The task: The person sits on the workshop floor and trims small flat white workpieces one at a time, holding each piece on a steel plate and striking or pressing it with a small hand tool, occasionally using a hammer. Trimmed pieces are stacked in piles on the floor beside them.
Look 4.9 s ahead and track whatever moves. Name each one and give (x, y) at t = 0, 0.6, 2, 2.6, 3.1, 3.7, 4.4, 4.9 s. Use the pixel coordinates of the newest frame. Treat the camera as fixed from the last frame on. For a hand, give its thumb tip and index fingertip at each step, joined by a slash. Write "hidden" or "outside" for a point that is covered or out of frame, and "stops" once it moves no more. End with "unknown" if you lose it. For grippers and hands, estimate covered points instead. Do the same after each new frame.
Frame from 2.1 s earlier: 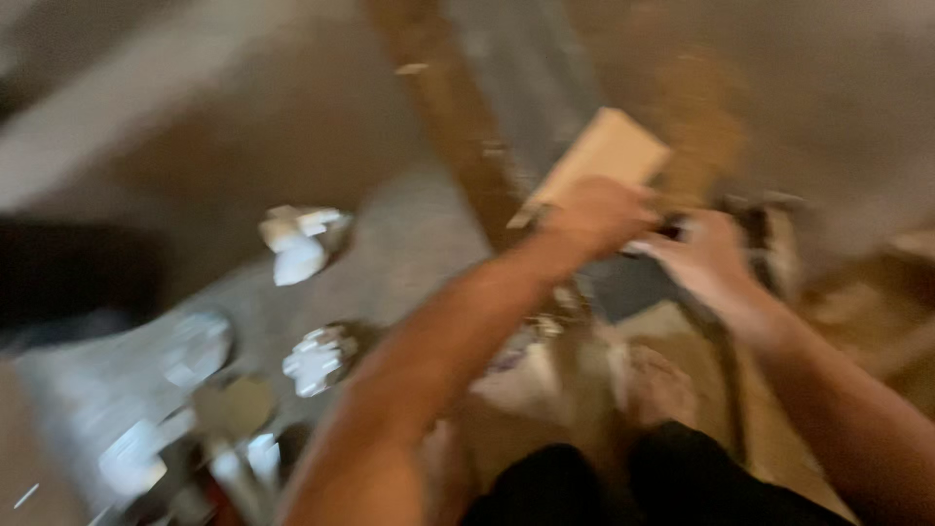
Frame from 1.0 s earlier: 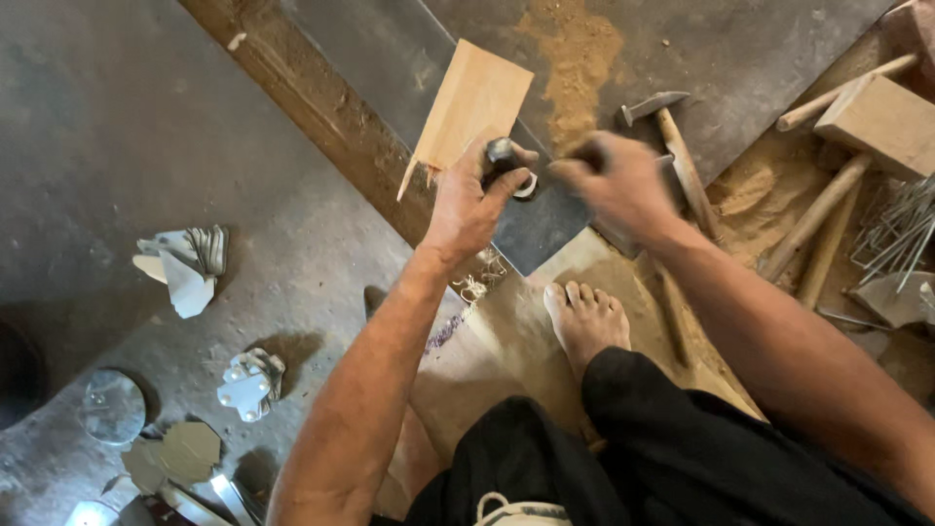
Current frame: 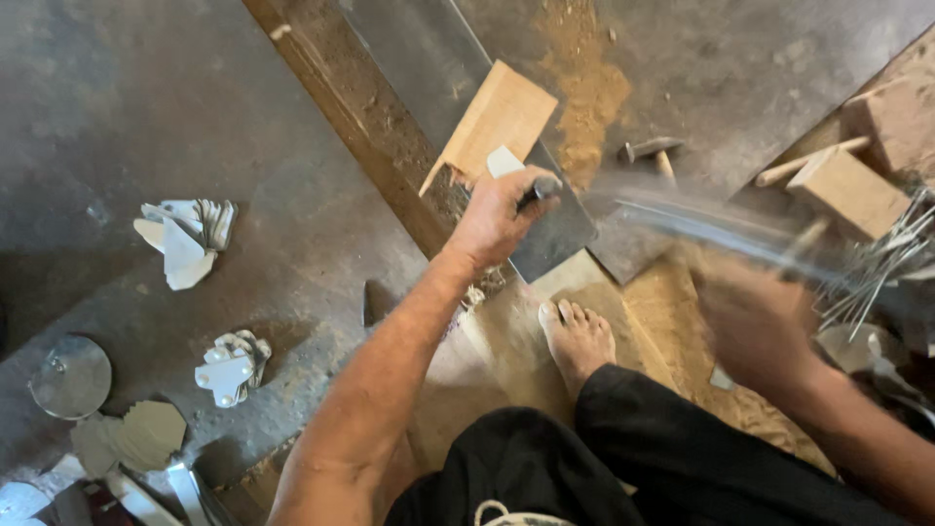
dark steel punch: (541, 190) (538, 191) (540, 190) (530, 171) (532, 174) (501, 161) (514, 164) (528, 160)
straight-headed hammer with wooden handle: (701, 241) (632, 212) (714, 199) hidden hidden (619, 202) (658, 211) (736, 212)
small metal plate with punched holes: (505, 164) (505, 164) (505, 164) (505, 164) (505, 164) (505, 164) (534, 197) (552, 155)
left hand: (556, 203)/(554, 184) (550, 197)/(550, 179) (557, 204)/(553, 189) (550, 188)/(547, 176) (550, 191)/(545, 179) (507, 151)/(528, 159) (542, 173)/(533, 169) (532, 179)/(534, 163)
right hand: (661, 283)/(676, 283) (683, 280)/(691, 282) (697, 252)/(698, 267) (679, 254)/(683, 262) (705, 245)/(707, 253) (621, 258)/(640, 259) (629, 284)/(624, 287) (635, 233)/(646, 215)

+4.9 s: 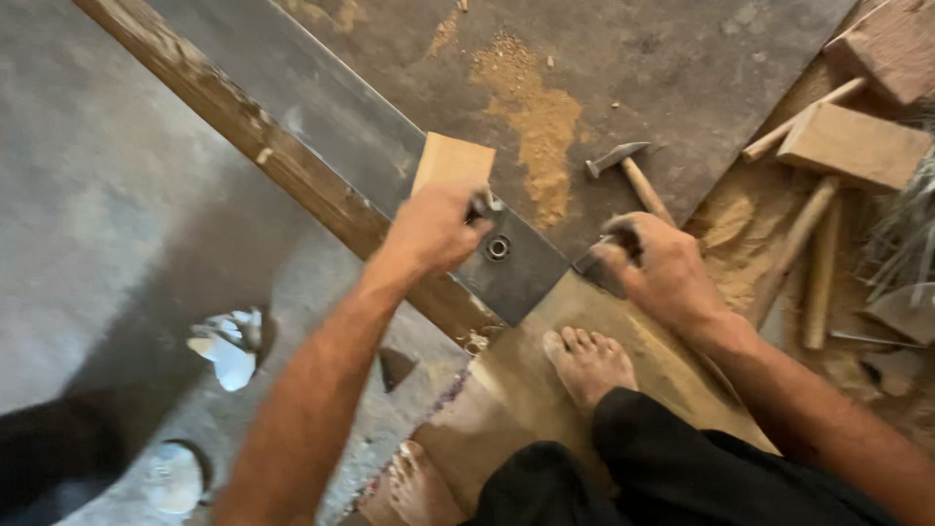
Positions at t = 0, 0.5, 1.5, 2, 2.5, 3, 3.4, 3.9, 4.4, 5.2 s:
dark steel punch: (479, 207) (425, 248) (397, 252) (448, 271) (430, 276) (413, 272) (451, 221) (465, 222) (482, 229) (495, 240)
straight-headed hammer with wooden handle: (596, 263) (596, 263) (596, 263) (596, 263) (596, 263) (596, 263) (596, 263) (596, 263) (619, 274) (528, 275)
small metal plate with punched holes: (492, 202) (467, 247) (461, 232) (432, 228) (443, 243) (471, 238) (482, 244) (484, 249) (432, 245) (432, 245)
left hand: (488, 224)/(486, 209) (461, 238)/(451, 232) (428, 235)/(423, 239) (483, 264)/(456, 249) (466, 261)/(452, 255) (386, 242)/(409, 250) (462, 230)/(456, 205) (478, 231)/(483, 215) (501, 245)/(504, 231) (515, 239)/(511, 223)
right hand: (600, 252)/(612, 228) (497, 277)/(505, 235) (498, 226)/(495, 218) (484, 238)/(486, 235) (485, 241)/(485, 237) (498, 235)/(497, 229) (503, 232)/(502, 233) (503, 232)/(503, 229) (665, 316)/(682, 305) (648, 289)/(657, 278)

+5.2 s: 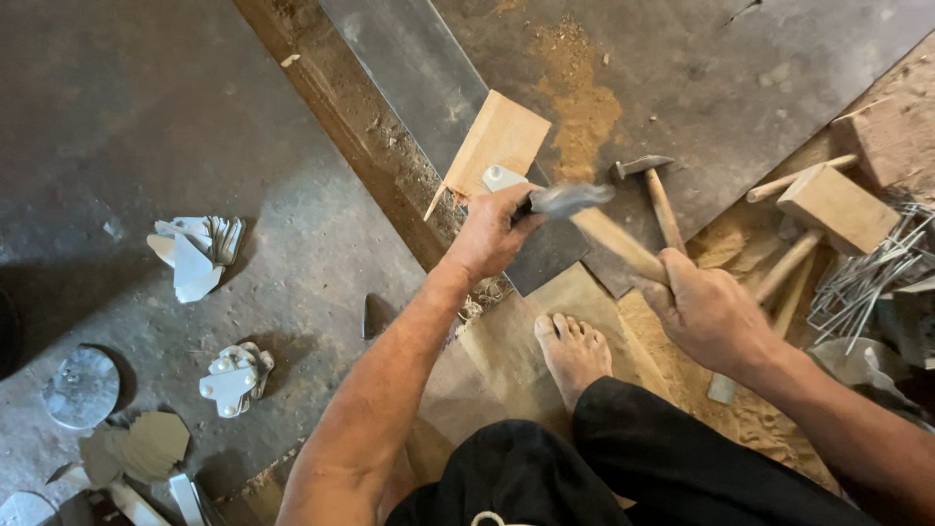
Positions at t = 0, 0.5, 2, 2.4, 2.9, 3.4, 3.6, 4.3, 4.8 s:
dark steel punch: (523, 209) (528, 207) (534, 210) (533, 214) (494, 176) (399, 198) (358, 208) (201, 244) (188, 386)
straight-headed hammer with wooden handle: (605, 232) (605, 236) (631, 233) (658, 248) (592, 243) (650, 252) (639, 275) hidden hidden
small metal plate with punched holes: (504, 180) (504, 180) (504, 180) (504, 180) (504, 180) (502, 207) (493, 184) (211, 270) (200, 390)
left hand: (543, 213)/(543, 196) (541, 216)/(544, 199) (545, 222)/(544, 206) (545, 222)/(546, 207) (495, 167)/(519, 176) (515, 208)/(531, 191) (518, 215)/(524, 208) (242, 260)/(229, 244) (210, 374)/(199, 370)
right hand: (658, 288)/(664, 281) (650, 291)/(659, 286) (666, 297)/(682, 294) (649, 293)/(666, 290) (625, 289)/(642, 287) (636, 307)/(640, 298) (626, 309)/(630, 296) (552, 344)/(552, 321) (556, 328)/(557, 308)

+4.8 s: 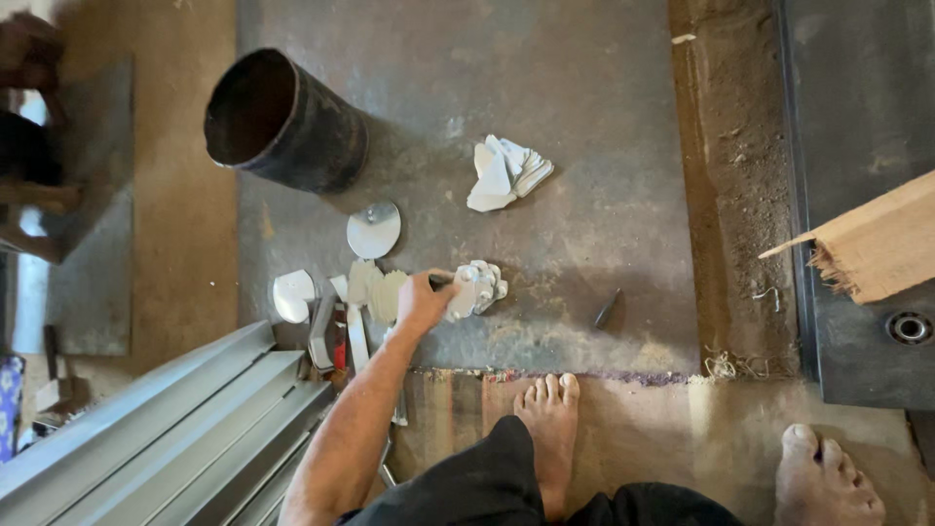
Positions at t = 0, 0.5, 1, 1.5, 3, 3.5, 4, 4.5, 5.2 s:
dark steel punch: (440, 279) (455, 237) (471, 194) (491, 200) (489, 183) (443, 226) (493, 168) (486, 175) (469, 186)
small bunch of oval metal plates: (489, 183) (491, 175) (491, 179) (490, 173) (424, 198) stops
stack of triangular metal plates: (513, 158) (513, 158) (513, 158) (513, 158) (513, 158) (513, 158) (513, 158) (496, 166) (491, 170)
left hand: (458, 281)/(451, 272) (496, 189)/(477, 177) (487, 191)/(476, 188) (499, 206)/(479, 186) (505, 187)/(478, 184) (448, 230)/(443, 218) (488, 185)/(499, 143) (504, 188)/(485, 152) (504, 190)/(481, 185)

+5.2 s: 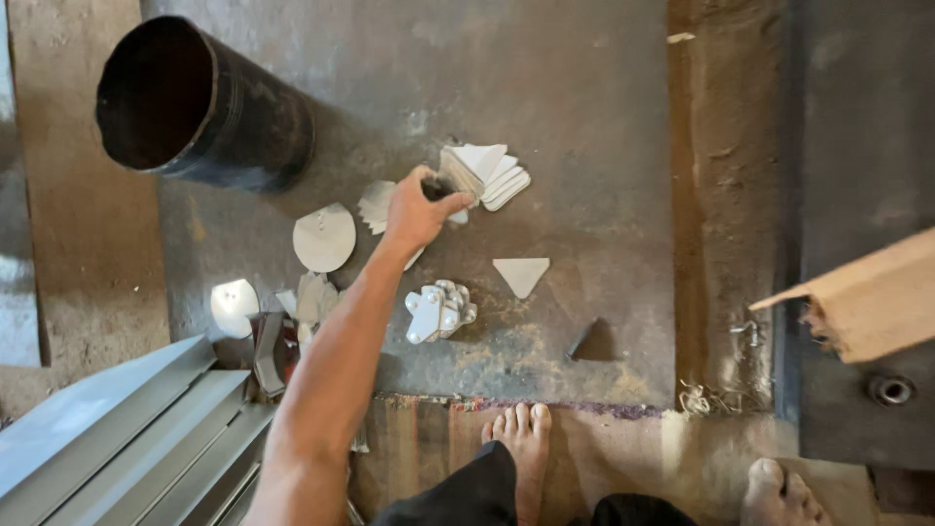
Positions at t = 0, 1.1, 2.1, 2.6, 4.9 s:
dark steel punch: (434, 187) hidden (627, 491) stops
stack of punched metal plates: (440, 311) (440, 311) (440, 311) (439, 301) (380, 476)
stack of triangular metal plates: (459, 175) outside outside hidden (844, 517)
left hand: (474, 198)/(448, 189) outside/(779, 517) (486, 284)/(482, 235) (442, 318)/(436, 261) (376, 449)/(360, 420)
right hand: (758, 453)/(770, 457) outside (818, 494)/(826, 464) (737, 485)/(741, 459) (835, 501)/(832, 462)

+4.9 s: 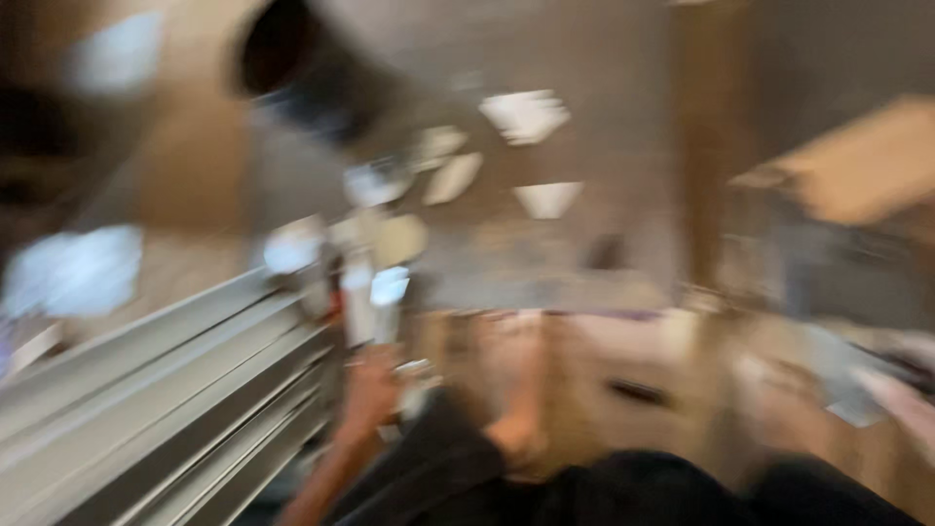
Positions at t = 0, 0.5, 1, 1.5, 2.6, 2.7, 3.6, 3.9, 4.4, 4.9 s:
stack of punched metal plates: (413, 386) (460, 385) stops
stack of triangular metal plates: (844, 373) (894, 334) (852, 364) (758, 346) (763, 320) (761, 314) (718, 288) stops
triangular metal plate: hidden hidden hidden (848, 351) (827, 300) stops
triangular metal plate: hidden hidden hidden hidden hidden (802, 314) (888, 324) (864, 338) (884, 339) (866, 315)
left hand: (410, 367)/(398, 341) (906, 302)/(913, 319) (860, 344)/(871, 351) (782, 340)/(788, 330) (759, 322)/(766, 306) (748, 317)/(756, 301) (709, 283)/(714, 270) stops
right hand: (845, 387)/(842, 356) (902, 352)/outside (901, 386)/(896, 360) (902, 369)/(899, 352) (841, 334)/(840, 319) (854, 327)/(854, 316) (932, 326)/(901, 327) (914, 332)/(909, 317) (905, 318)/(911, 306) (902, 288)/(906, 288)

